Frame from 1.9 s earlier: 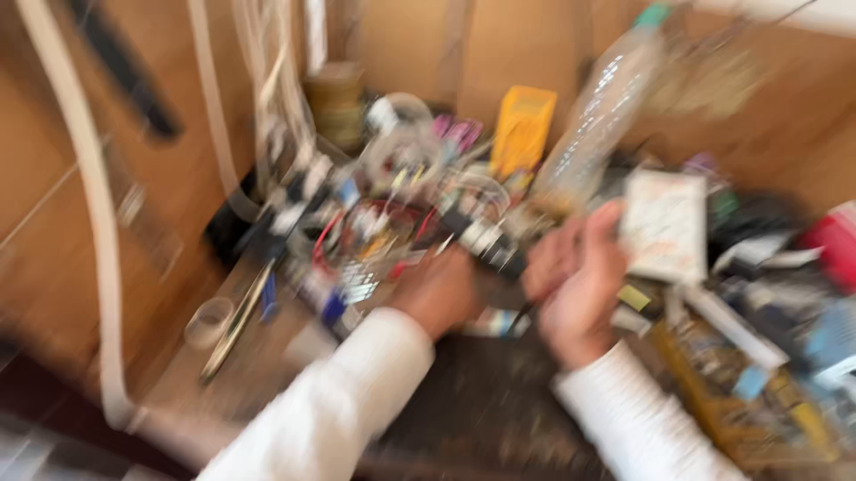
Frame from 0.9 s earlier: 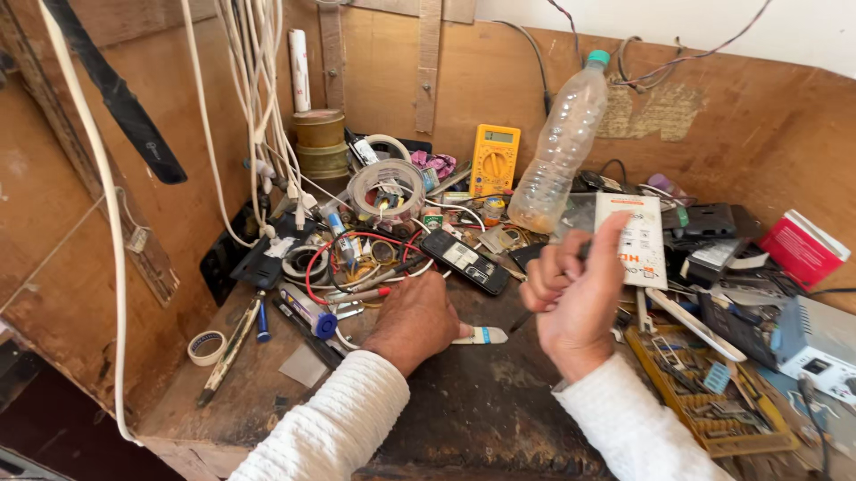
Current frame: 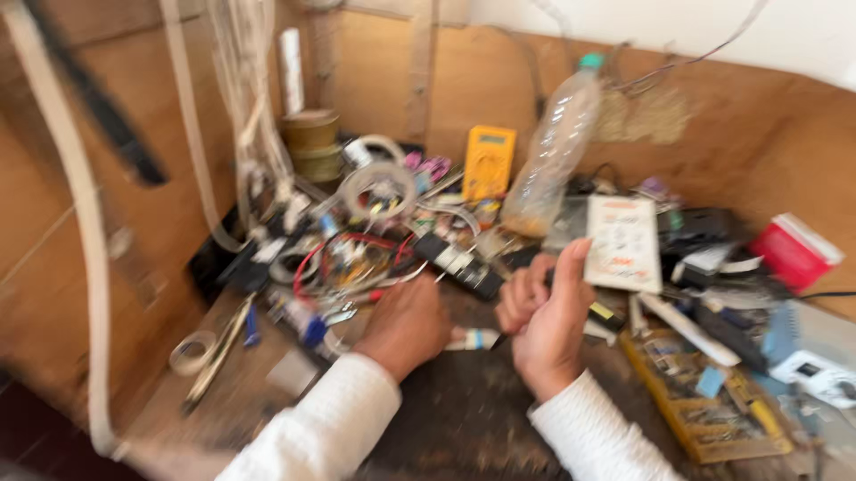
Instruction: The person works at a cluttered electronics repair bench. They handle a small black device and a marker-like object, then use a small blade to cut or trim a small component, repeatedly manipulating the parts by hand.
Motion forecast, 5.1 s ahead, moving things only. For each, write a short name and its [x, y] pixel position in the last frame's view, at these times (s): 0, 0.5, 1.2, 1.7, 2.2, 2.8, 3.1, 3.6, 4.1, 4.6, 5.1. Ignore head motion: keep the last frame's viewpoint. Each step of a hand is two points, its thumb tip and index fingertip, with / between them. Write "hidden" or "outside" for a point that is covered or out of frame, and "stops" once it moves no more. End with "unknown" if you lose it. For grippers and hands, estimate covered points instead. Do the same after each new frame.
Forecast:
small blade with white and blue label: [471, 339] [471, 337] [481, 332] [483, 333] [483, 331] [490, 332] stops
thin black metal file: [540, 290] [569, 281] [571, 275] [552, 278] [556, 284] [577, 274] [563, 269] [561, 269] [554, 278] [555, 270] [567, 270]
left hand: [459, 331]/[433, 307] [445, 351]/[449, 336] [463, 331]/[444, 324] [468, 328]/[444, 311] [468, 332]/[457, 315] [481, 331]/[453, 335] [479, 334]/[448, 340] [476, 335]/[449, 338] [472, 335]/[449, 332] [479, 334]/[448, 338] [477, 335]/[449, 339]
right hand: [592, 243]/[549, 301] [623, 242]/[561, 283] [647, 212]/[596, 273] [618, 220]/[572, 276] [617, 227]/[573, 286] [656, 212]/[602, 273] [625, 208]/[581, 269] [621, 215]/[577, 273] [615, 219]/[575, 281] [618, 213]/[577, 271] [585, 224]/[571, 285]

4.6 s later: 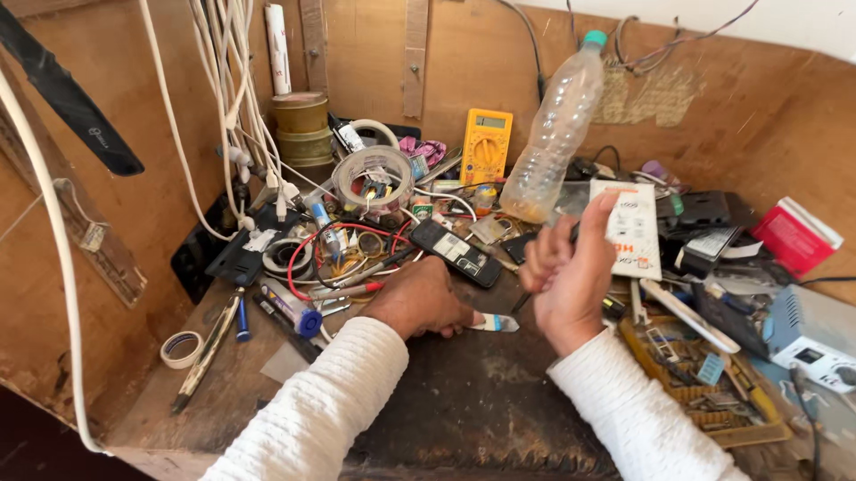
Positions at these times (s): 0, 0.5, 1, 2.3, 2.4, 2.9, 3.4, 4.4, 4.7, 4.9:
thin black metal file: [556, 257] [570, 256] [563, 264] [560, 252] [576, 243] [566, 248] [568, 248] [593, 263] stops
left hand: [478, 321]/[447, 326] [477, 322]/[447, 327] [474, 316]/[458, 301] [479, 317]/[456, 319] [474, 313]/[451, 322] [479, 318]/[451, 322] [479, 318]/[452, 321] [477, 314]/[446, 314] [471, 315]/[448, 323] [463, 305]/[455, 316]
right hand: [624, 196]/[579, 257] [589, 208]/[574, 271] [594, 215]/[576, 278] [577, 208]/[561, 272] [583, 206]/[567, 269] [573, 209]/[557, 271] [570, 219]/[562, 277] [604, 235]/[577, 288] [615, 237]/[583, 286] [617, 238]/[584, 288]

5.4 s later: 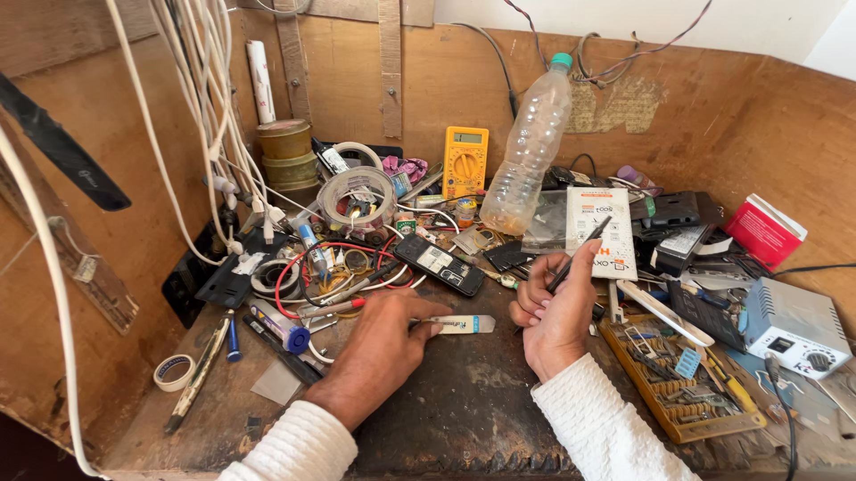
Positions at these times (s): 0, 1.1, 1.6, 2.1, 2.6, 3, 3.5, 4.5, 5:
thin black metal file: [567, 266] [530, 269] [544, 254] [528, 264] [536, 266] [535, 253] [528, 259] [522, 262] [527, 255]
left hand: [434, 327]/[443, 312] [451, 341]/[452, 326] [451, 337]/[450, 327] [448, 343]/[448, 329] [447, 338]/[448, 333] [446, 338]/[449, 331] [445, 337]/[450, 329] [439, 339]/[447, 333] [439, 335]/[448, 324]
right hand: [602, 242]/[546, 275] [575, 221]/[542, 282] [575, 214]/[542, 273] [567, 218]/[534, 270] [578, 227]/[545, 284] [579, 207]/[545, 262] [562, 211]/[531, 269] [558, 206]/[531, 263] [567, 201]/[538, 261]

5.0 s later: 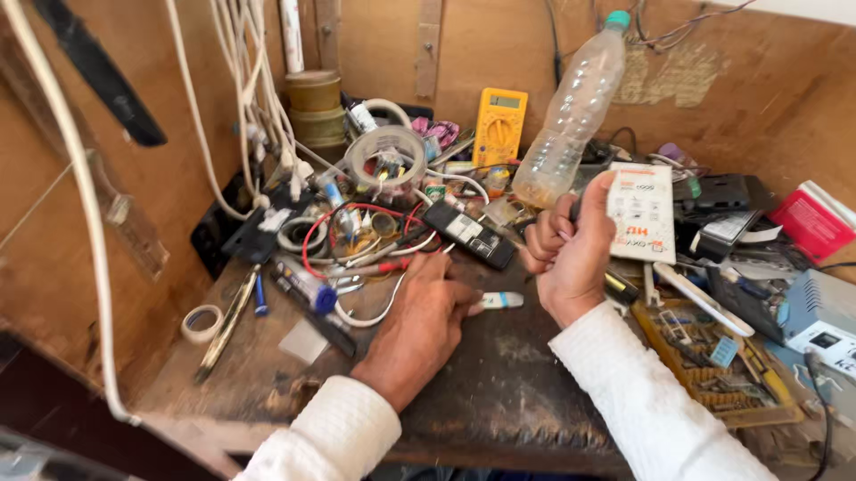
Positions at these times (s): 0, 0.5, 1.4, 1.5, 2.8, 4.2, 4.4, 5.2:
thin black metal file: [563, 230] [561, 238] [605, 224] [608, 226] [584, 222] [550, 236] [552, 239] [550, 243]
left hand: [464, 305]/[474, 295] [468, 303]/[478, 295] [474, 303]/[473, 299] [475, 297]/[472, 295] [471, 296]/[458, 292] [469, 299]/[454, 297] [471, 292]/[456, 291] [468, 298]/[453, 299]
right hand: [613, 174]/[573, 237] [605, 180]/[568, 236] [654, 189]/[600, 247] [665, 190]/[608, 250] [611, 187]/[575, 247] [587, 199]/[556, 260] [591, 204]/[560, 267] [603, 190]/[572, 250]

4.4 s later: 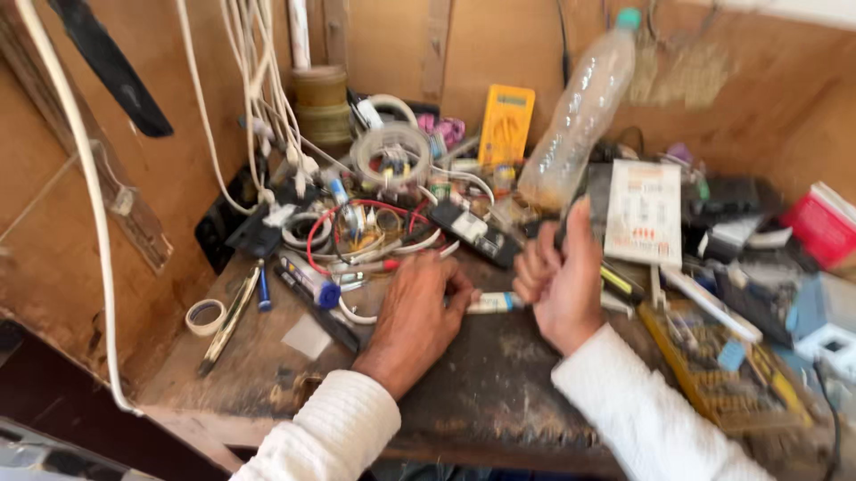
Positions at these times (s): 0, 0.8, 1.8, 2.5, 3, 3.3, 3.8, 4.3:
thin black metal file: [556, 238] [555, 242] [591, 256] [597, 224] [576, 231] [567, 242] [585, 216] [563, 234]
left hand: [475, 290]/[459, 287] [471, 295]/[456, 296] [491, 312]/[475, 301] [480, 297]/[463, 296] [483, 291]/[466, 291] [480, 300]/[464, 298] [480, 294]/[464, 291] [477, 301]/[460, 298]
right hand: [597, 204]/[564, 266] [609, 189]/[577, 250] [610, 221]/[587, 218] [652, 179]/[603, 245] [635, 179]/[589, 244] [629, 177]/[579, 232] [623, 183]/[576, 239] [604, 186]/[570, 244]

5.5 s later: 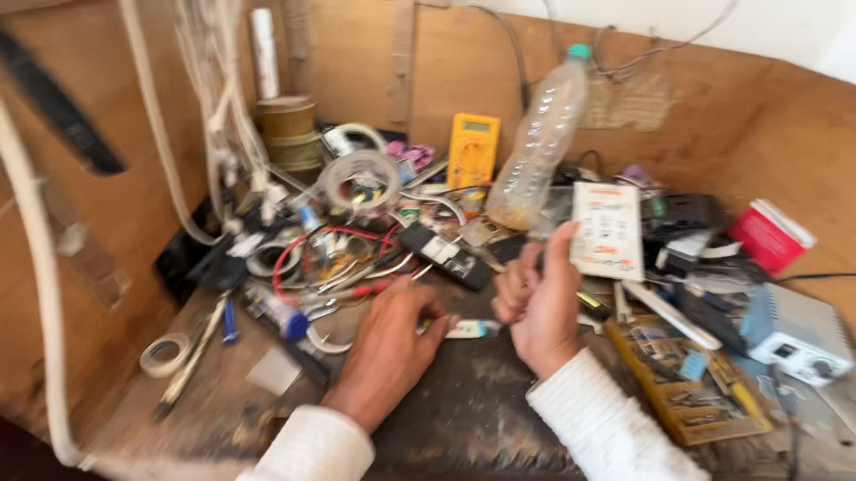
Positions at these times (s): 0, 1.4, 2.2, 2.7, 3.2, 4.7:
small blade with white and blue label: [465, 329] [458, 327] [465, 324] [459, 325] [458, 326] [460, 306]
thin black metal file: [536, 271] [517, 250] [540, 252] [506, 252] [500, 248] [558, 263]
left hand: [450, 323]/[436, 319] [451, 319]/[451, 305] [451, 325]/[439, 320] [447, 320]/[441, 314] [449, 318]/[439, 314] [434, 309]/[444, 291]
right hand: [579, 223]/[541, 283] [552, 205]/[523, 262] [569, 214]/[534, 271] [548, 207]/[516, 261] [535, 205]/[510, 264] [550, 275]/[544, 286]

